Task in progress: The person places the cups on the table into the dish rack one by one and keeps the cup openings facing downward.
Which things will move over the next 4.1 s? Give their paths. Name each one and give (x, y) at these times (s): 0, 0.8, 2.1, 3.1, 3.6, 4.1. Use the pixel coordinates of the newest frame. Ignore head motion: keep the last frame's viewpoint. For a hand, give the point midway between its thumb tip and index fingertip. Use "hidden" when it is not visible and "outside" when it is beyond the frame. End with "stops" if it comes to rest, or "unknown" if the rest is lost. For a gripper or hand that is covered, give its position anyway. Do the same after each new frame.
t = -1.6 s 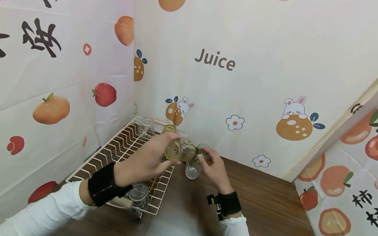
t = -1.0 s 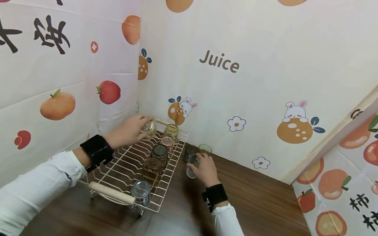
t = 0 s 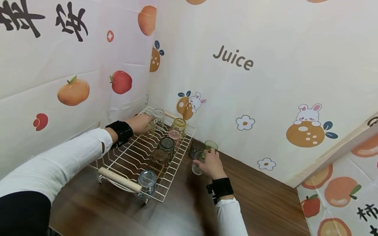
clear glass cup: (198, 165) (198, 164) (201, 166) (205, 168) (206, 161) hidden
left hand: (149, 125) (151, 125) (172, 125) unknown
right hand: (198, 158) (199, 157) (200, 161) (208, 160) (212, 154) (229, 147)

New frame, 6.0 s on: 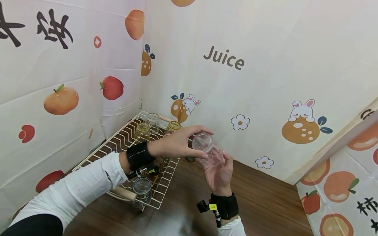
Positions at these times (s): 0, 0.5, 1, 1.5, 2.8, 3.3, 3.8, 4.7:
clear glass cup: (206, 148) (192, 145) (154, 130) (132, 142) (134, 144) (134, 144) (134, 145) hidden
green glass cup: (205, 150) (205, 150) (205, 150) (205, 151) (205, 157) (205, 158) (206, 158) (220, 151)
left hand: (210, 146) (194, 138) (155, 124) (140, 137) (139, 139) (139, 140) (139, 140) (163, 138)
right hand: (217, 144) (216, 144) (211, 143) (207, 150) (207, 154) (207, 155) (207, 155) (224, 153)

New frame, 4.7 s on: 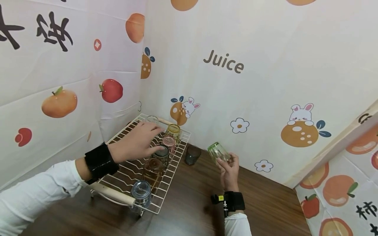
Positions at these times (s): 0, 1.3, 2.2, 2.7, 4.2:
green glass cup: (219, 154) (225, 155) (209, 162) (202, 164) (123, 161)
left hand: (163, 141) (195, 172) (218, 161) (212, 162) (129, 159)
right hand: (224, 156) (232, 152) (214, 164) (207, 162) (190, 152)

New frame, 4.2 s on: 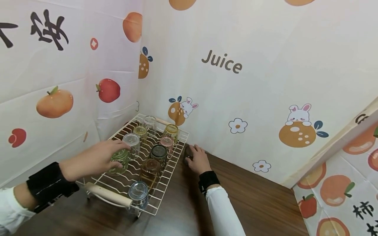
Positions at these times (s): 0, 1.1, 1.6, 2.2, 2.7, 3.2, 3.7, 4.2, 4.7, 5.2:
smoky gray glass cup: (188, 153) (188, 159) (188, 159) (188, 162) (205, 156) (223, 151) (219, 152) (212, 157) (207, 157) (196, 151)
left hand: (126, 160) (121, 162) (122, 162) (122, 160) (137, 157) (150, 163) (187, 163) (219, 157) (215, 156) (203, 150)
right hand: (188, 153) (185, 160) (185, 161) (186, 163) (208, 156) (228, 152) (224, 152) (215, 158) (212, 158) (210, 151)

